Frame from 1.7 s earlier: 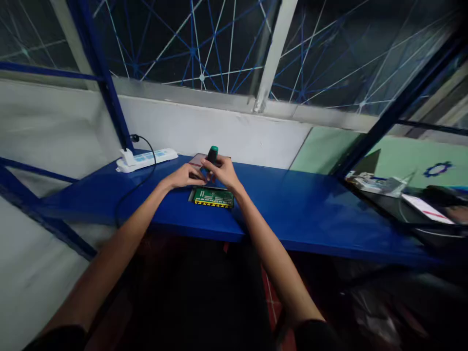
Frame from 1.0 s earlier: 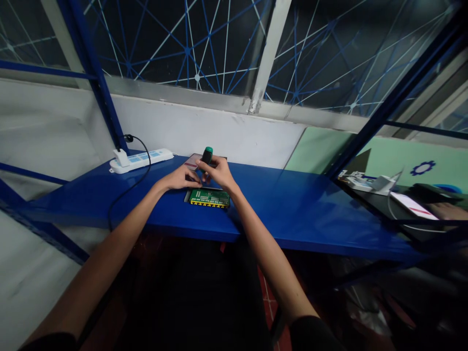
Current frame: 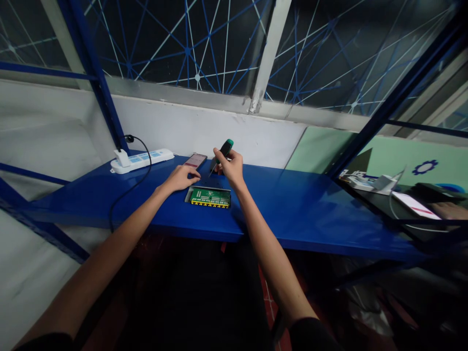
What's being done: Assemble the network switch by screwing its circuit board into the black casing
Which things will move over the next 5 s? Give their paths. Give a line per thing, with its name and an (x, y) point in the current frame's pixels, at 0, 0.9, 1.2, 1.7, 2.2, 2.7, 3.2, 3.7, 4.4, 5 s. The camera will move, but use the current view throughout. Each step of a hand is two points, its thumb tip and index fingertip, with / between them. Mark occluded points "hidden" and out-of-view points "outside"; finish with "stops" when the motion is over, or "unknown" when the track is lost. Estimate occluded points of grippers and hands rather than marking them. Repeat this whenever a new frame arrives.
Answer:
green and black screwdriver: (222, 156) (239, 185) (240, 184) (240, 187) hidden hidden hidden hidden hidden hidden
green circuit board with yellow ports: (210, 198) (211, 198) (212, 198) (214, 194) (209, 175) (211, 166) stops
left hand: (199, 178)/(202, 178) (205, 197)/(208, 191) (206, 205)/(209, 192) (208, 201)/(212, 186) (205, 181)/(208, 165) (199, 171)/(202, 152) (204, 173)/(203, 157) (207, 175)/(207, 155) (207, 169)/(203, 161) (198, 155)/(199, 172)
right hand: (215, 148)/(217, 158) (235, 180)/(241, 180) (233, 176)/(241, 178) (241, 161)/(249, 165) (215, 182)/(222, 164) (217, 176)/(226, 160) (221, 174)/(229, 157) (222, 174)/(231, 157) (220, 170)/(227, 161) (230, 162)/(233, 177)

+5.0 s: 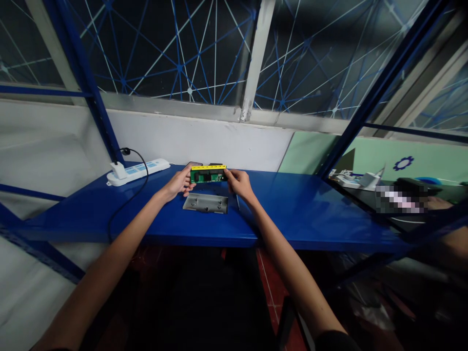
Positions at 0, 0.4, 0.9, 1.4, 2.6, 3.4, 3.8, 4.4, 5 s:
green circuit board with yellow ports: (208, 175) (209, 176) (209, 178) (209, 176) (208, 210) (208, 188) (206, 179) (207, 176) (208, 190)
left hand: (194, 164)/(195, 180) (194, 165)/(196, 181) (196, 168)/(199, 179) (197, 167)/(199, 179) (203, 209)/(206, 203) (203, 187)/(200, 184) (203, 183)/(203, 175) (202, 184)/(199, 166) (202, 198)/(199, 183)
right hand: (224, 169)/(229, 183) (229, 166)/(229, 187) (230, 165)/(227, 184) (226, 166)/(226, 182) (213, 188)/(222, 195) (218, 181)/(220, 198) (219, 180)/(220, 183) (215, 186)/(219, 168) (218, 197)/(221, 184)

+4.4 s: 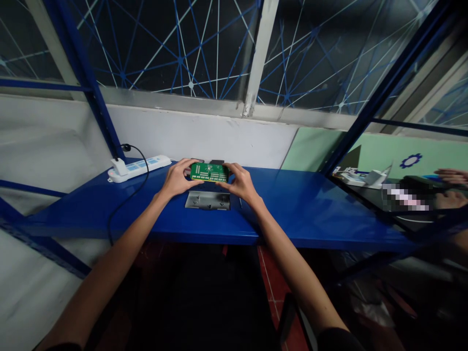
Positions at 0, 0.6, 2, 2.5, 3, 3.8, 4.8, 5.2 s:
green and black screwdriver: hidden hidden (238, 185) (235, 188) (231, 182) (225, 170) stops
green circuit board with yellow ports: (208, 173) (210, 187) (211, 201) stops
left hand: (203, 181)/(201, 162) (203, 195)/(200, 180) (201, 210)/(208, 192) (205, 209)/(213, 191) (203, 174)/(205, 173) (203, 175)/(205, 186) stops
right hand: (217, 183)/(221, 165) (220, 195)/(223, 181) (229, 181)/(233, 179) (230, 182)/(237, 182) unknown

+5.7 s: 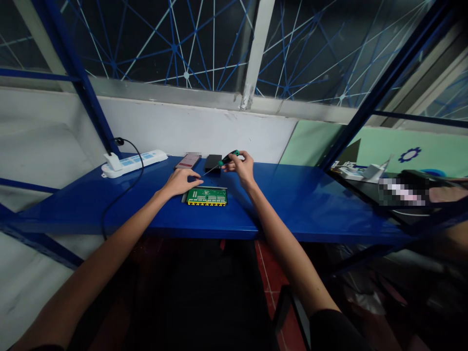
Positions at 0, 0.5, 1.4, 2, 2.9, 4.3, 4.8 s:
green and black screwdriver: (222, 162) (221, 162) (221, 162) (221, 161) (233, 158) (217, 166) (216, 167)
left hand: (202, 180)/(201, 179) (201, 178)/(200, 179) (200, 179)/(201, 180) (201, 178)/(201, 180) (206, 207)/(215, 188) stops
right hand: (228, 154)/(235, 154) (226, 154)/(233, 154) (227, 153)/(233, 153) (227, 154)/(233, 154) (234, 150)/(238, 140) (216, 162)/(220, 149) (215, 165)/(217, 152)

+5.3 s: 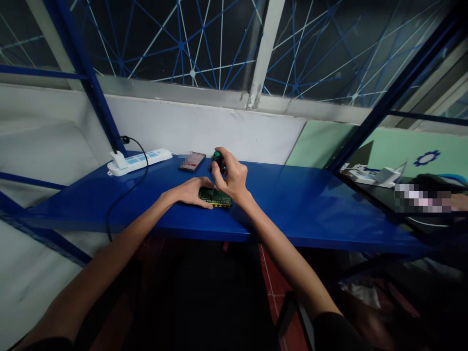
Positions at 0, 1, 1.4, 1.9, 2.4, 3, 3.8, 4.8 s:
left hand: (212, 208)/(217, 190) (214, 195)/(217, 187) stops
right hand: (214, 164)/(213, 150) (212, 167)/(219, 144) (208, 169)/(217, 146) (212, 167)/(219, 148) (213, 168)/(221, 146) (214, 168)/(220, 148) (211, 168)/(218, 150) (211, 168)/(222, 145)

